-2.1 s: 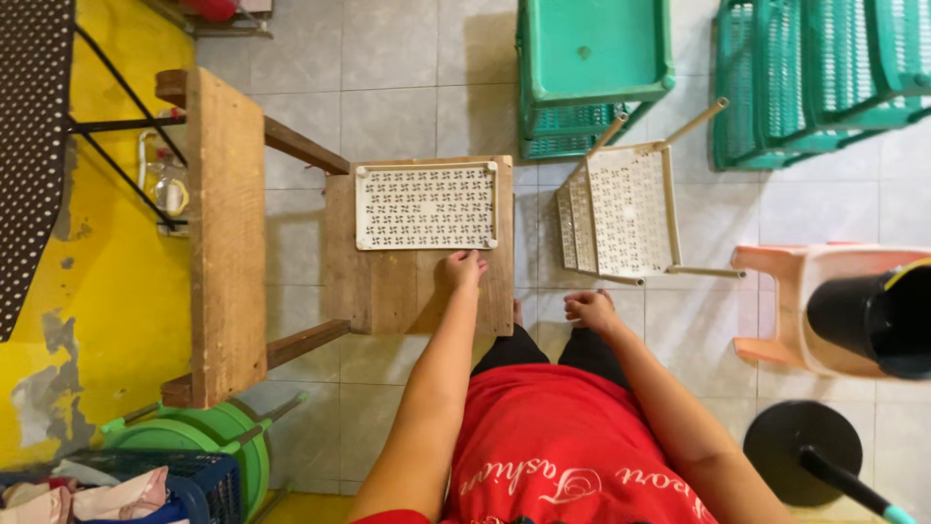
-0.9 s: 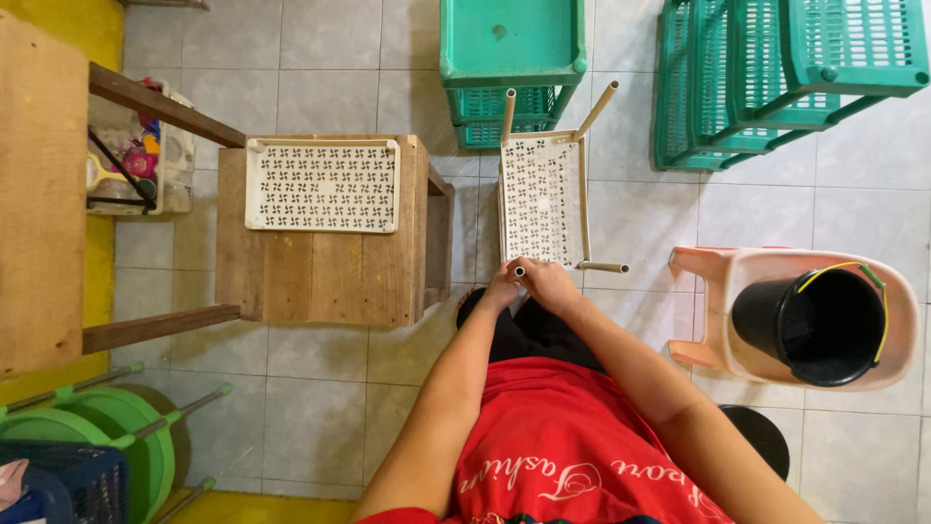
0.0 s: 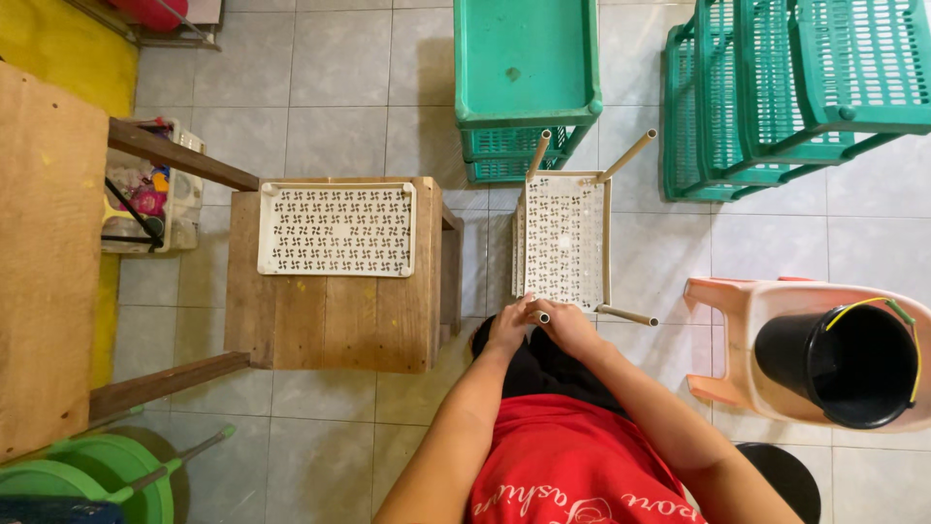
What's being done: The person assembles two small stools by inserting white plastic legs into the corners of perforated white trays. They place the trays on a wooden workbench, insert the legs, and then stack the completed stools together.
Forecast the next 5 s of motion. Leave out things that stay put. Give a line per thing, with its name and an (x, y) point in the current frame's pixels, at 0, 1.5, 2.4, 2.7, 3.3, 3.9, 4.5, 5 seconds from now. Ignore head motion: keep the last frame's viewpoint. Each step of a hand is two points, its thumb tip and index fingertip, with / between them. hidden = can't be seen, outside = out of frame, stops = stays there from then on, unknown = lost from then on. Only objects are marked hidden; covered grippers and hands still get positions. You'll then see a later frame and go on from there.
white perforated tray: (564, 240) (549, 244) (549, 244) (549, 244) (541, 240) stops
white plastic leg: (538, 314) (322, 260) (346, 273) stops
white plastic leg: (627, 314) (627, 314) (627, 314) (627, 314) (607, 315) stops
left hand: (525, 308)/(532, 291) (350, 245)/(359, 257) (388, 232)/(381, 232) (528, 278)/(527, 272) (568, 349)/(571, 303) (554, 309)/(567, 302) stops
right hand: (534, 318)/(532, 310) (407, 289)/(396, 274) (424, 295)/(423, 273) (562, 313)/(562, 327) (592, 313)/(596, 305) (592, 308)/(592, 299) (585, 305)/(591, 302) (593, 305)/(591, 304)

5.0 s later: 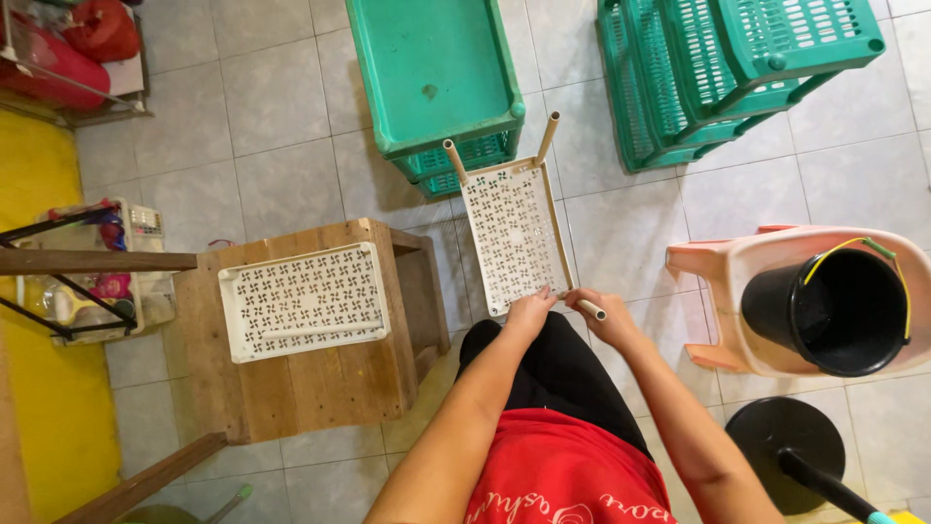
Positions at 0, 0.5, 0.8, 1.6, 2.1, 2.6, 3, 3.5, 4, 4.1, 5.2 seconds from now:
white perforated tray: (516, 236) (524, 231) (524, 229) (524, 229) (532, 230) (536, 219) (535, 229) (529, 238) (529, 238) (529, 238) (542, 236)
white perforated tray: (450, 271) (450, 271) (450, 271) (450, 271) (480, 254) hidden hidden hidden (432, 264) stops
white plastic leg: (588, 307) (603, 256) (517, 265) (350, 316) (330, 308) stops
white plastic leg: (457, 162) (457, 162) (457, 162) (457, 162) (457, 162) (473, 273) (466, 279) (398, 256) (320, 304) (315, 263) (315, 263)
white plastic leg: (547, 138) (547, 138) (547, 138) (547, 138) (547, 138) (547, 138) (547, 138) (547, 138) (547, 138) (547, 138) (449, 208)
left hand: (543, 304)/(553, 298) (557, 297)/(562, 293) (504, 271)/(512, 270) (342, 314)/(334, 306) (450, 243)/(447, 233) (473, 281)/(471, 254) (470, 287)/(472, 260) (455, 293)/(444, 281) (349, 280)/(365, 288) (344, 287)/(353, 297) (467, 251)/(466, 244)
right hand: (575, 304)/(572, 304) (574, 264)/(586, 252) (507, 275)/(510, 248) (412, 283)/(415, 269) (515, 310)/(516, 290) (554, 257)/(544, 241) (477, 284)/(470, 275) (417, 281)/(427, 268) (413, 313)/(409, 296) (447, 296)/(448, 280) (449, 220)/(453, 213)

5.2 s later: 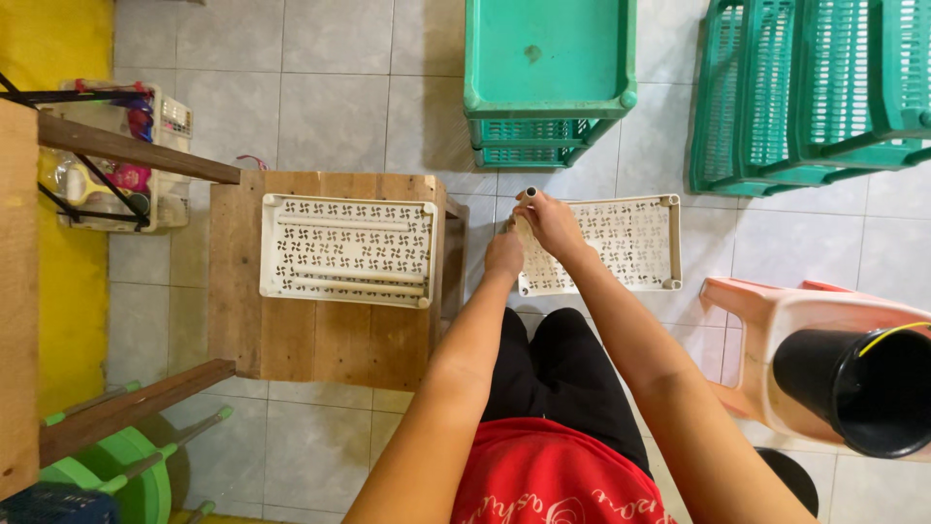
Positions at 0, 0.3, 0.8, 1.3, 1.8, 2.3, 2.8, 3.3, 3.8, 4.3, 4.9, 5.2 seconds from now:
white perforated tray: (604, 245) (601, 243) (579, 252) (579, 252) (600, 235) (597, 234) (605, 253) (598, 240) stops
white plastic leg: (527, 198) (535, 167) (353, 255) (349, 206) stops
left hand: (514, 241)/(514, 232) (518, 238)/(511, 226) (403, 257)/(407, 259) (381, 257)/(372, 256) (508, 265)/(523, 272) (509, 268)/(520, 261) (517, 261)/(527, 263) (523, 284)/(530, 282) (499, 216)/(503, 211) (508, 201)/(514, 207) (523, 282)/(526, 288) (532, 283)/(532, 273)
right hand: (518, 210)/(524, 201) (514, 182)/(523, 175) (420, 277)/(424, 256) (542, 301)/(546, 293) (531, 289)/(539, 278) (523, 284)/(529, 279) (523, 286)/(531, 282) (533, 298)/(538, 290) (515, 227)/(523, 198) (505, 228)/(513, 216) (575, 269)/(585, 259) (643, 278)/(659, 261)

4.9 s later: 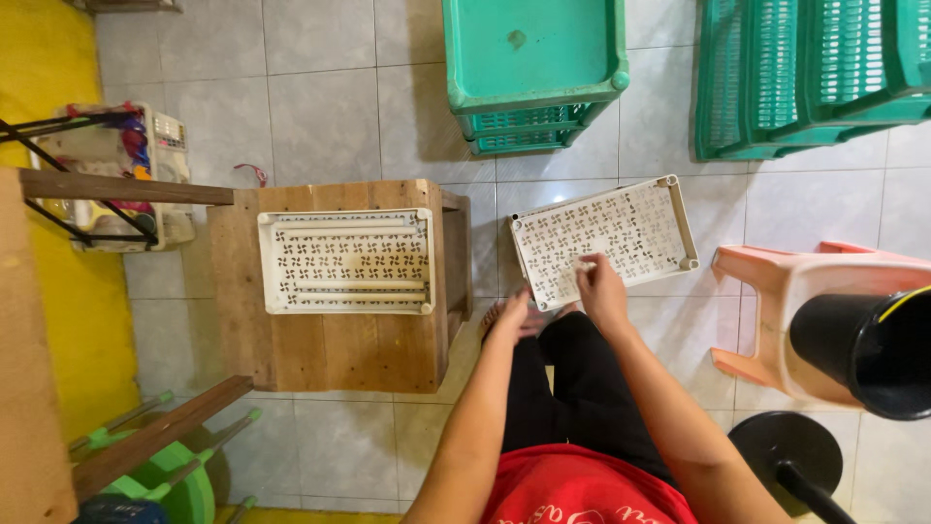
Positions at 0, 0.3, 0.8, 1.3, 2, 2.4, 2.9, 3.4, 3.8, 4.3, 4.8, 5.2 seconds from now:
white perforated tray: (604, 242) (602, 239) (614, 232) (616, 231) (599, 234) (602, 242) (589, 234) (586, 242) (575, 243) (573, 277) (348, 311) (276, 298)
left hand: (526, 286)/(530, 291) (535, 287)/(535, 277) (523, 247)/(521, 239) (554, 281)/(556, 284) (552, 291)/(571, 296) (527, 281)/(547, 289) (563, 308)/(586, 317) (576, 308)/(591, 316) (567, 299)/(585, 305) (515, 318)/(516, 303) (378, 348)/(375, 336) (335, 323)/(325, 315)
right hand: (578, 273)/(586, 260) (649, 275)/(664, 257) (666, 291)/(679, 274) (598, 323)/(613, 316) (555, 315)/(559, 310) (578, 314)/(602, 305) (580, 311)/(589, 316) (574, 317)/(587, 320) (576, 321)/(584, 327) (630, 344)/(627, 351) (441, 332)/(481, 290) (376, 296)/(382, 262)

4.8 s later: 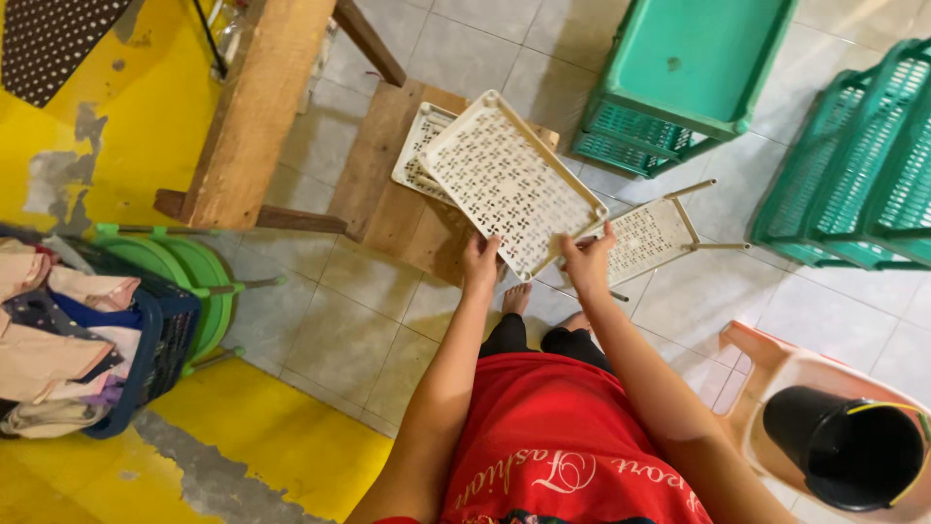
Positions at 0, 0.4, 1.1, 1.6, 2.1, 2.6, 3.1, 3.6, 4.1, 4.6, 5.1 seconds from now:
white perforated tray: (512, 185) (445, 162) (476, 179) stops
white perforated tray: (643, 240) (643, 240) (643, 240) (643, 240) (643, 240) (632, 247) (658, 260) (675, 333) (622, 335) (439, 265) (423, 251)
white plastic leg: (691, 188) (691, 188) (691, 188) (691, 188) (691, 188) (691, 188) (763, 236) (857, 326) (899, 326) (594, 210) (558, 206)
white plastic leg: (723, 246) (723, 246) (723, 246) (723, 246) (723, 246) (723, 246) (747, 314) (814, 452) outside (518, 382) (432, 392)
white plastic leg: hidden (581, 237) (581, 237) (581, 237) (581, 237) (581, 237) (617, 218) (639, 233) (561, 206) (314, 151) (251, 153)
white plastic leg: (618, 297) (618, 297) (618, 297) (618, 297) (610, 284) (586, 290) (598, 298) (576, 330) (485, 335) (265, 283) (195, 285)
left hand: (497, 237)/(496, 230) (464, 211)/(454, 205) (481, 225)/(471, 221) (590, 271)/(592, 271) (596, 272)/(595, 265) (588, 252)/(581, 248) (595, 260)/(596, 246) (586, 304)/(600, 283) (503, 301)/(505, 278) (328, 245)/(340, 232) (377, 309)/(374, 303)
right hand: (562, 238)/(602, 225) (509, 202)/(525, 180) (556, 240)/(559, 234) (629, 310)/(646, 301) (609, 286)/(619, 286) (643, 269)/(654, 278) (658, 287)/(657, 287) (749, 399)/(763, 390) (708, 433)/(729, 413) (507, 330)/(534, 310) (486, 345)/(515, 307)

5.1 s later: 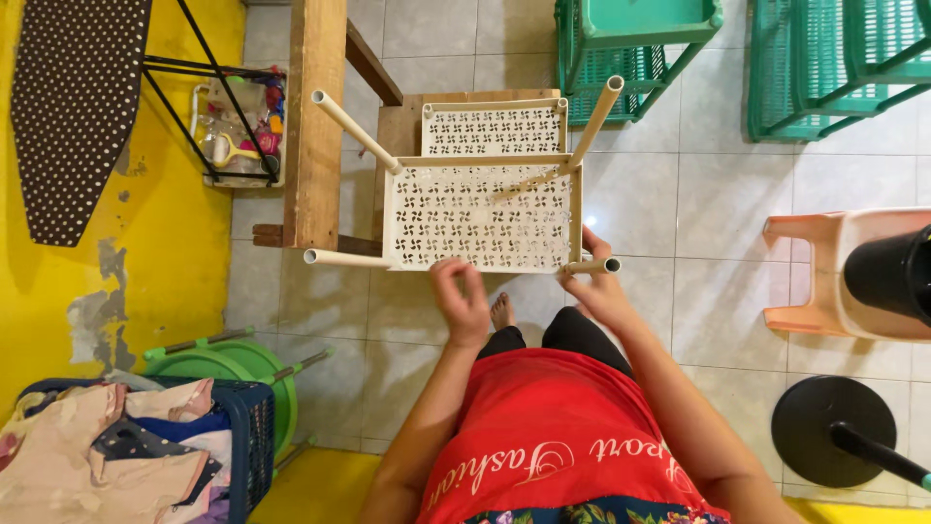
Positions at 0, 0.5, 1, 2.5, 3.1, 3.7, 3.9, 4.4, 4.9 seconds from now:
white perforated tray: (482, 215) (470, 223) (470, 227) (475, 219) (474, 218) (467, 234) (470, 234) (476, 236) (496, 236)
white plastic leg: (595, 124) (584, 138) (580, 153) (487, 153) (487, 153) (487, 153) (487, 153) (487, 153) hidden
white plastic leg: (591, 266) (591, 266) (591, 266) (588, 276) (663, 157) (495, 137) (489, 145) (476, 150) (476, 150)
left hand: (472, 269)/(466, 267) (592, 202)/(542, 142) (583, 210)/(544, 148) (569, 286)/(567, 245) (573, 284)/(565, 242) (505, 225)/(497, 208) (506, 224)/(497, 206) (520, 230)/(509, 208) (431, 211)/(415, 195)
right hand: (572, 272)/(585, 229) (570, 169)/(569, 151) (569, 170)/(578, 163) (578, 282)/(567, 279) (595, 200)/(597, 192) (541, 151)/(539, 146) (532, 152)/(525, 144) (562, 192)/(563, 173) (502, 167)/(496, 154)

